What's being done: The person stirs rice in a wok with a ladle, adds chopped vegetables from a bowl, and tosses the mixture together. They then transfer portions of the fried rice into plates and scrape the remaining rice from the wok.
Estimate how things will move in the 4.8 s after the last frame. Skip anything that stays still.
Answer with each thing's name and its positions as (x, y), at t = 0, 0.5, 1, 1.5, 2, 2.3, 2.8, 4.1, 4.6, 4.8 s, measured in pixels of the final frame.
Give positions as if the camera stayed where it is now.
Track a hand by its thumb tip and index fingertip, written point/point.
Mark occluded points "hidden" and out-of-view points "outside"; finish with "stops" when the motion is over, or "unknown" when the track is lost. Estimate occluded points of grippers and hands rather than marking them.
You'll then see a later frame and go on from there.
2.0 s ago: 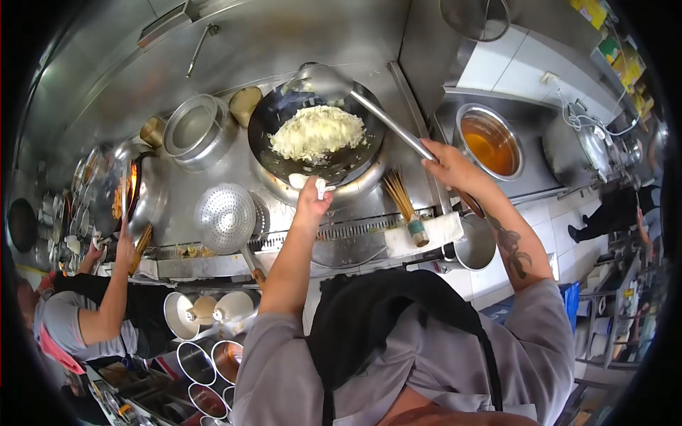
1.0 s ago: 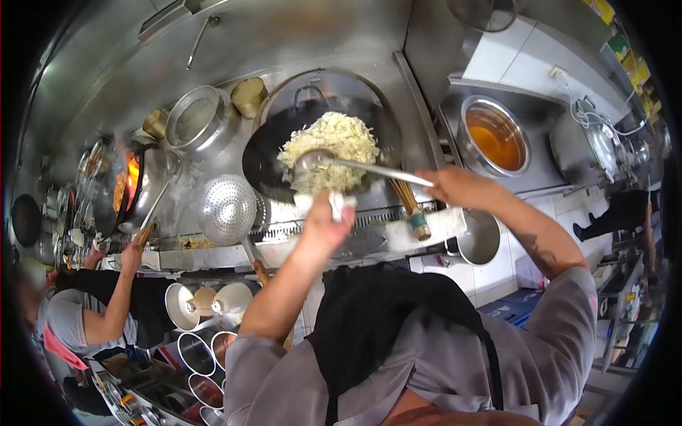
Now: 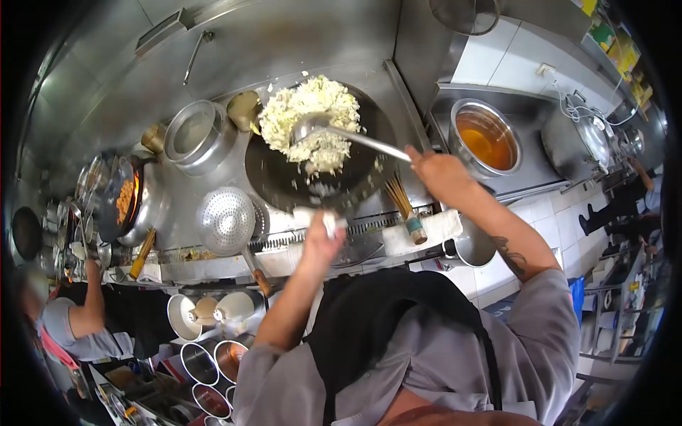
black wok: (319, 149) (310, 129) (312, 148) (327, 157) (325, 158) (314, 132) (307, 132) (321, 146) (316, 159) (319, 145)
metal ladle with wooden handle: (378, 146) (349, 153) (374, 175) (379, 150) (382, 163) (408, 144) (330, 152) (382, 169) (392, 174) (385, 162)
small white cloth: (320, 218) (308, 184) (317, 191) (334, 231) (331, 235) (308, 184) (309, 183) (319, 200) (316, 213) (324, 218)
fried rice: (310, 121) (308, 134) (311, 158) (317, 130) (315, 125) (311, 137) (306, 138) (317, 157) (318, 165) (318, 142)
left hand: (324, 207)/(329, 211) (318, 172)/(320, 175) (323, 179)/(331, 180) (331, 209)/(340, 214) (333, 215)/(338, 219) (314, 177)/(317, 180) (317, 171)/(319, 175) (324, 198)/(331, 202) (319, 192)/(326, 191) (326, 209)/(334, 212)
right hand: (421, 168)/(415, 150) (379, 165)/(377, 154) (414, 189)/(406, 172) (411, 165)/(408, 157) (413, 180)/(409, 167) (437, 161)/(436, 150) (344, 165)/(345, 162) (408, 184)/(402, 172) (431, 193)/(420, 175) (416, 181)/(411, 166)

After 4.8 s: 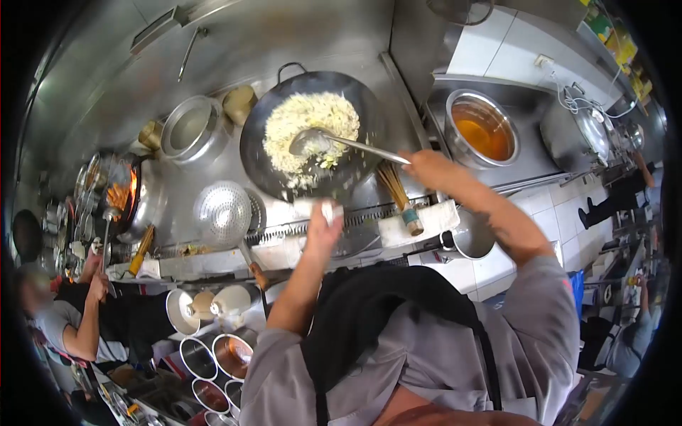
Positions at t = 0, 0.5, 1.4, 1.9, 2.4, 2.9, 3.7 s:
black wok: (312, 136) (305, 121) (308, 152) (315, 141) (314, 146) (324, 148) (329, 153)
metal ladle with wooden handle: (378, 152) (390, 106) (377, 165) (382, 164) (377, 152) (385, 185) (377, 207)
small white cloth: (319, 210) (306, 175) (314, 200) (311, 193) (310, 222) stops
fried rice: (311, 133) (304, 126) (319, 150) (317, 146) (303, 126) (317, 137) (332, 158)
left hand: (320, 201)/(328, 203) (313, 165)/(314, 169) (317, 180)/(324, 183) (321, 186)/(326, 186) (319, 215)/(324, 218) (326, 225)/(325, 222) (324, 222)/(325, 224)
right hand: (410, 171)/(405, 156) (409, 124)/(410, 110) (415, 174)/(405, 161) (425, 182)/(414, 164) (408, 190)/(402, 162) (388, 190)/(389, 190) (361, 189)/(363, 191)

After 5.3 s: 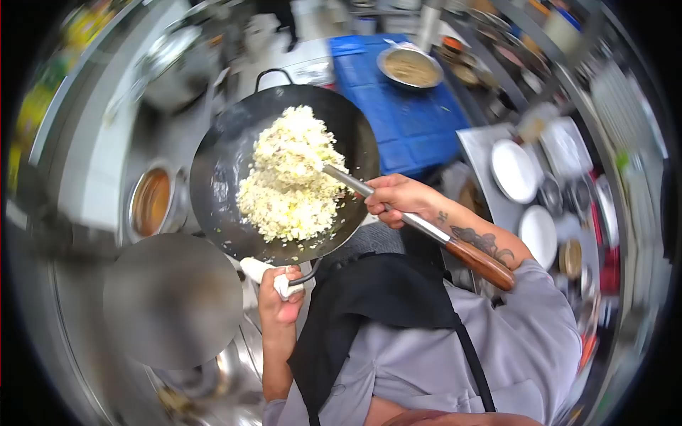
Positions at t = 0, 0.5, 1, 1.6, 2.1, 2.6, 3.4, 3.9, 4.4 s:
black wok: (286, 174) (378, 156) (372, 173) (315, 181) (300, 192) (285, 195) (277, 202) (285, 213) (358, 209)
metal ladle with wooden handle: (389, 208) (476, 210) (522, 231) (471, 179) (493, 160) (336, 198) (357, 213) (343, 262) (421, 297)
small white cloth: (271, 277) (323, 244) (313, 258) (279, 265) (270, 264) (272, 263) (270, 250) (271, 269) (300, 276)
fried rice: (291, 179) (389, 163) (383, 190) (325, 190) (309, 199) (291, 201) (272, 202) (278, 222) (350, 223)
left hand: (281, 237)/(289, 238) (333, 242)/(339, 247) (326, 253)/(329, 259) (288, 254)/(290, 258) (276, 253)/(282, 262) (278, 254)/(281, 259) (273, 239)/(277, 243) (277, 263)/(280, 267) (314, 276)/(318, 279)
right hand: (365, 175)/(361, 175) (461, 203)/(457, 201) (513, 213)/(503, 205) (467, 197)/(477, 183) (482, 179)/(493, 166) (357, 206)/(344, 188) (352, 222)/(354, 206) (326, 247)/(323, 251) (417, 287)/(408, 282)

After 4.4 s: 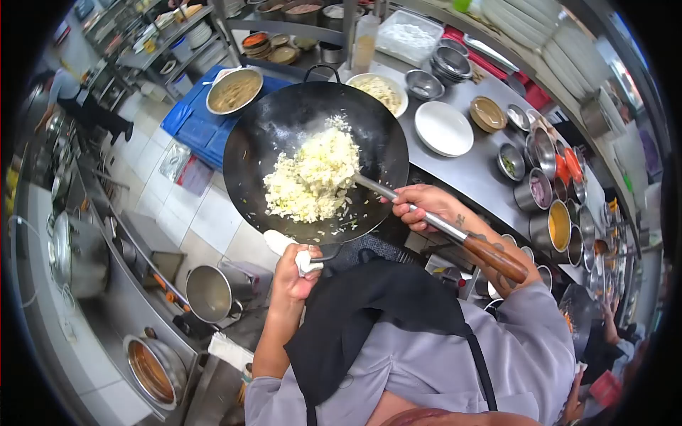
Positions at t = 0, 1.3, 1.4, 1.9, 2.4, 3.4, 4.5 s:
black wok: (315, 163) (342, 134) (332, 139) (289, 162) (252, 180) (267, 199) (325, 149)
metal ladle with wooden handle: (410, 208) (468, 164) (466, 169) (445, 122) (323, 145) (339, 218) (485, 162)
small white cloth: (293, 251) (315, 221) (306, 227) (282, 245) (262, 253) (275, 265) (303, 234)
fried rice: (313, 175) (342, 149) (334, 153) (294, 178) (258, 189) (261, 215) (321, 164)
left hand: (305, 245)/(310, 246) (322, 212)/(326, 212) (313, 217)/(318, 218) (287, 235)/(292, 239) (267, 254)/(272, 256) (279, 257)/(283, 259) (310, 228)/(315, 229)
right hand: (400, 199)/(391, 201) (467, 176)/(473, 164) (465, 180)/(472, 168) (450, 139)/(454, 121) (346, 160)/(334, 140) (320, 213)/(317, 219) (481, 155)/(481, 159)

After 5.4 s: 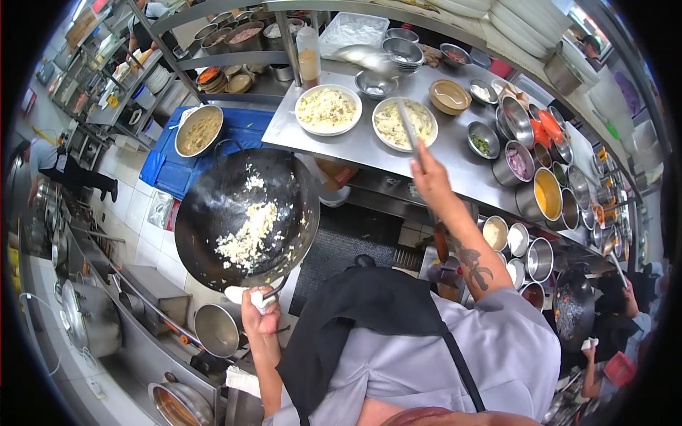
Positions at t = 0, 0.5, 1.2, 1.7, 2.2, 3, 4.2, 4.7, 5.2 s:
black wok: (247, 219) (235, 226) (223, 247) (236, 253) (234, 218) (253, 166) (266, 145) (219, 256) (215, 304)
metal ladle with wooden handle: (410, 136) (324, 218) (282, 234) (294, 256) (366, 144) (377, 109) (379, 114) (303, 178) (242, 212)
small white cloth: (249, 297) (256, 296) (237, 280) (257, 306) (254, 289) (275, 243) (269, 222) (274, 329) (284, 317)
fried rice: (248, 234) (234, 248) (224, 246) (230, 253) (237, 216) (258, 165) (268, 146) (219, 249) (215, 299)
left hand: (253, 287)/(258, 289) (256, 286)/(262, 287) (234, 268)/(237, 267) (257, 296)/(261, 299) (257, 280)/(263, 281) (278, 233)/(284, 233) (267, 209)/(273, 211) (268, 316)/(274, 315) (276, 308)/(278, 305)
right hand: (413, 164)/(419, 142) (346, 223)/(325, 209) (279, 239)/(278, 236) (271, 252)/(271, 257) (357, 148)/(350, 136) (390, 123)/(382, 106) (377, 114)/(362, 107) (309, 179)/(287, 181) (256, 185)/(242, 197)

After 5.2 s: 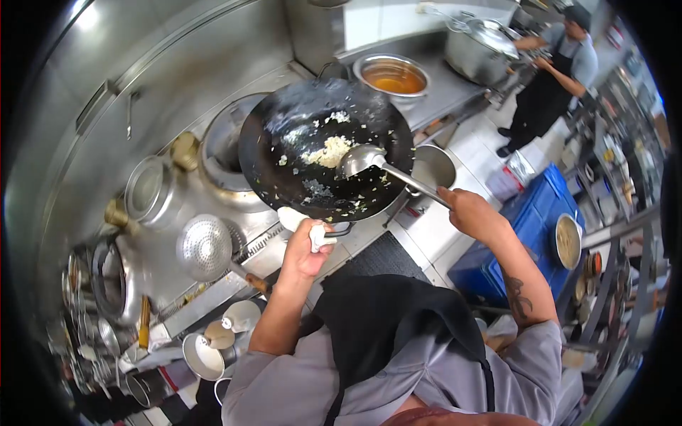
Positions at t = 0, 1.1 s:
black wok: (325, 150) (257, 132)
metal ladle with wooden handle: (428, 192) (307, 102)
small white cloth: (306, 228) (275, 174)
fried rice: (330, 151) (259, 129)
left hand: (317, 221)/(320, 223) (276, 165)/(280, 166)
right hand: (457, 210)/(445, 192) (340, 111)/(332, 106)

